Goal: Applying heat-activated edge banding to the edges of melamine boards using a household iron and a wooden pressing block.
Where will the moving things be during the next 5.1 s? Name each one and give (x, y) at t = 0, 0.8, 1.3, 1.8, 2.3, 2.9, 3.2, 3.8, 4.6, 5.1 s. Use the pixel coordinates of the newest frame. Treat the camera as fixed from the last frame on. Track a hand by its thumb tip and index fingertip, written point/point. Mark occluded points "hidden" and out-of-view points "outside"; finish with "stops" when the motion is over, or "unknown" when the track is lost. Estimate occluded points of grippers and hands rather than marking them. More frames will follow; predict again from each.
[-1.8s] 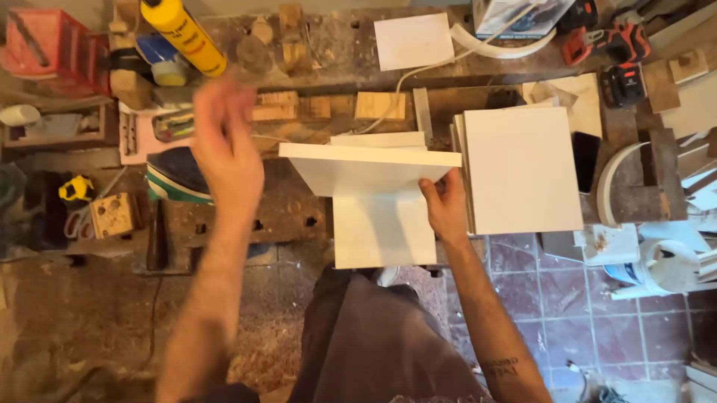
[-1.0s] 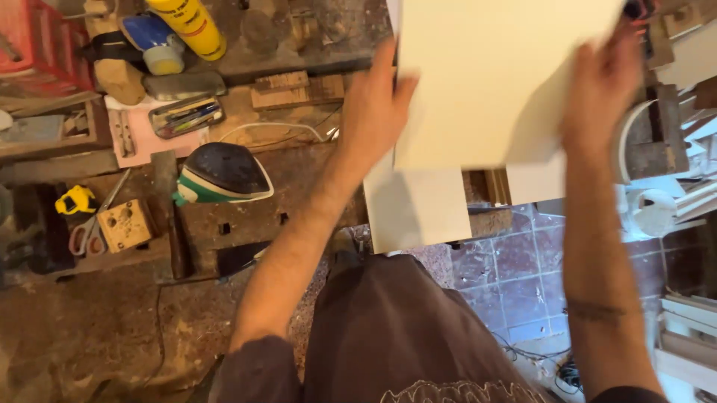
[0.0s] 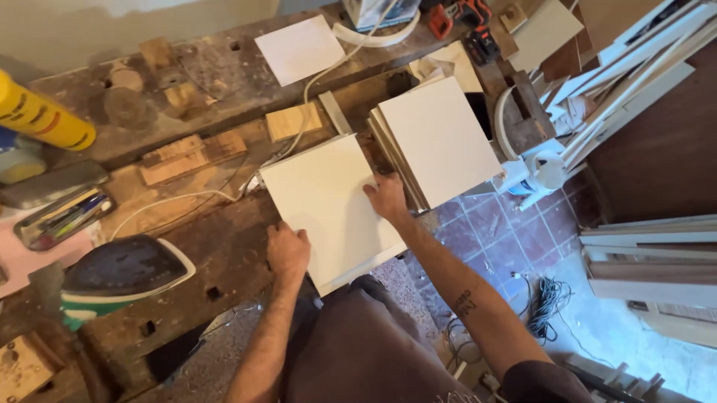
white melamine board: (439, 142) (457, 135) (468, 144) (470, 172) (400, 216) (363, 209) (379, 204) (375, 207) (397, 206) (392, 208)
left hand: (301, 233)/(286, 229) (363, 209)/(343, 195) (450, 191)/(422, 186) (449, 204)/(433, 213) (320, 227)/(334, 267) (276, 217)/(291, 266) (338, 230)/(320, 207) (377, 241)/(367, 206) (350, 222)/(332, 199) unknown
right hand: (365, 188)/(373, 177) (496, 148)/(504, 139) (481, 164)/(499, 149) (495, 168)/(498, 169) (455, 190)/(419, 177) (413, 172)/(414, 192) (435, 157)/(403, 184) (436, 168)/(403, 190) (518, 155)/(487, 161) (515, 147)/(519, 142)

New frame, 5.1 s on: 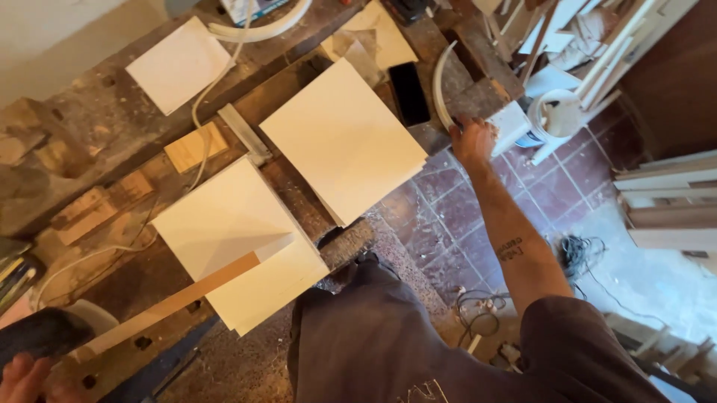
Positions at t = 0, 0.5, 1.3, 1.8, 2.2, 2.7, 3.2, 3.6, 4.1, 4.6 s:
white melamine board: (169, 307) (163, 311) (92, 379) (167, 310) (168, 308) (188, 292) (203, 283) (198, 291) (198, 294) (188, 307)
white edge banding strip: (438, 86) (446, 87) outside outside (4, 343) (1, 343) (144, 315) (140, 324) (137, 330) (120, 347)
right hand: (452, 128)/(458, 119) (464, 113)/(468, 113) outside/(52, 388) (171, 319)/(165, 293) (104, 362)/(89, 347) (221, 294)/(218, 278) (239, 287)/(238, 255) (231, 287)/(229, 262) (228, 293)/(223, 273) (148, 352)/(124, 345)

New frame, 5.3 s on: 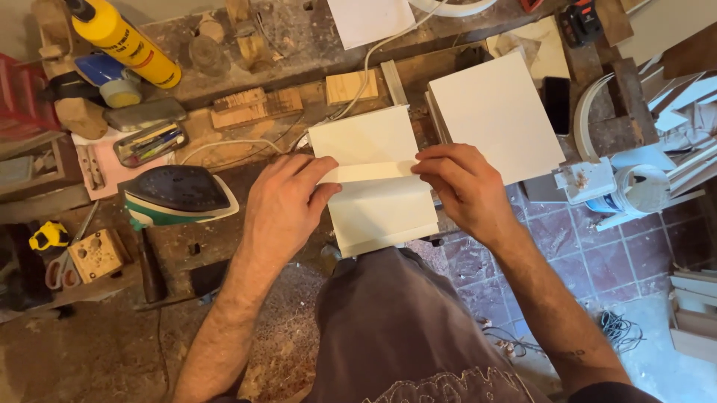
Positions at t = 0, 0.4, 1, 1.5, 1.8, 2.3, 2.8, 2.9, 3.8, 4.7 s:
white melamine board: (370, 185) (356, 187) (356, 189) (350, 187) (338, 194) (356, 189) (375, 193) (383, 196) (399, 192) (422, 189)
white edge banding strip: (367, 172) (356, 174) (356, 175) (354, 175) (347, 176) (355, 171) (379, 176) (388, 177) (413, 173) (433, 172)
green and white household iron: (177, 196) (177, 196) (177, 196) (177, 196) (177, 196) (186, 196) (250, 196) (262, 187) (291, 182) (304, 180)
left hand: (335, 185)/(335, 164) (325, 186)/(328, 166) (323, 187)/(324, 168) (108, 216)/(90, 201) (125, 236)/(97, 206) (186, 207)/(161, 185) (299, 203)/(290, 164) (315, 195)/(306, 157) (352, 192)/(344, 160) (367, 193)/(366, 151)
right hand: (423, 170)/(416, 170) (418, 170)/(409, 170) (419, 169)/(411, 171) (417, 172)/(411, 173) (408, 168)/(406, 174) (415, 167)/(409, 168) (428, 177)/(422, 173) (429, 178)/(424, 173) (435, 179)/(429, 175) (473, 175)/(474, 170)

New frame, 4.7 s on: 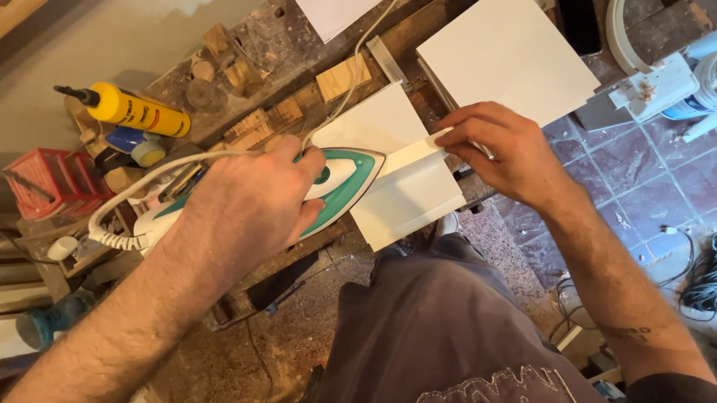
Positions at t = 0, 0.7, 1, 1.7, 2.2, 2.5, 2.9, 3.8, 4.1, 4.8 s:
white melamine board: (383, 182) (401, 173) (401, 173) (401, 173) (423, 165) (434, 168) (439, 182) stops
white edge banding strip: (392, 161) (413, 150) (413, 150) (413, 150) (444, 134) (461, 131) hidden hidden hidden hidden
green and white household iron: (269, 204) (282, 194) (284, 193) (296, 185) (316, 173) (341, 166) (369, 154) stops
left hand: (327, 203)/(314, 161) (344, 198)/(332, 149) (347, 199)/(336, 147) (361, 193)/(351, 141) (385, 178)/(376, 132) (419, 166)/(410, 122) (443, 154)/(431, 114) stops
right hand: (445, 148)/(442, 143) (452, 161)/(418, 145) (489, 133)/(491, 106) (474, 148)/(475, 104) (443, 150)/(448, 134) (445, 148)/(446, 129) (454, 146)/(449, 138) stops

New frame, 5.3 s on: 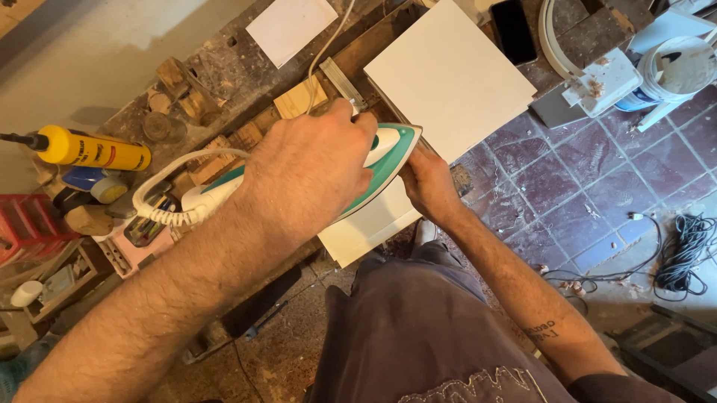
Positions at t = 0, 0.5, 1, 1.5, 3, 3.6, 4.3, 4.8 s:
white melamine board: (384, 196) (384, 196) (384, 198) (385, 197) (383, 196) (373, 197) (329, 195) (328, 196)
green and white household iron: (307, 179) (306, 180) (307, 179) (306, 178) (307, 177) (283, 190) (209, 237) (207, 238)
left hand: (373, 173)/(359, 135) (374, 176)/(359, 135) (373, 177)/(358, 136) (372, 174)/(357, 137) (372, 171)/(355, 136) (349, 186)/(332, 150) (276, 229)/(254, 190) (277, 228)/(254, 189)

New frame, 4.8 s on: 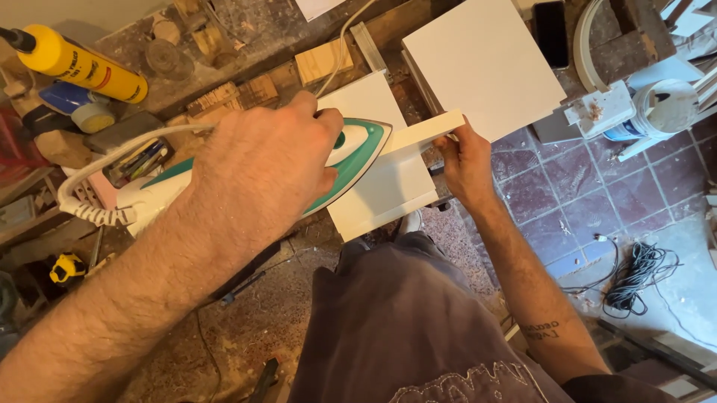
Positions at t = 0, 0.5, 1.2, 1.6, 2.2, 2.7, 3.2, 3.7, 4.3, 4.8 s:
white melamine board: (384, 157) (385, 157) (388, 155) (388, 157) (392, 154) (425, 160) (424, 150) (423, 141) (382, 154) (378, 150)
white edge banding strip: (399, 139) (399, 138) (400, 137) (401, 138) (406, 135) (457, 120) (450, 120) (443, 121) (376, 144) (376, 137)
green and white household iron: (260, 176) (260, 175) (261, 174) (263, 175) (274, 168) (345, 130) (403, 102) (303, 143) (193, 205) (143, 187)
left hand: (338, 178)/(319, 131) (337, 178)/(320, 129) (343, 178)/(324, 126) (348, 178)/(329, 128) (355, 176)/(335, 126) (411, 129)/(410, 101) (464, 96)/(478, 89) (370, 125)/(372, 122) (262, 204)/(238, 152) (150, 187)/(113, 163)
right hand: (437, 133)/(436, 126) (438, 131)/(436, 124) (439, 129)/(437, 128) (441, 129)/(437, 124) (440, 129)/(440, 129) (440, 130)/(439, 120) (446, 137)/(440, 140) (439, 131)/(436, 125) (436, 131)/(435, 124) (435, 131)/(432, 115)

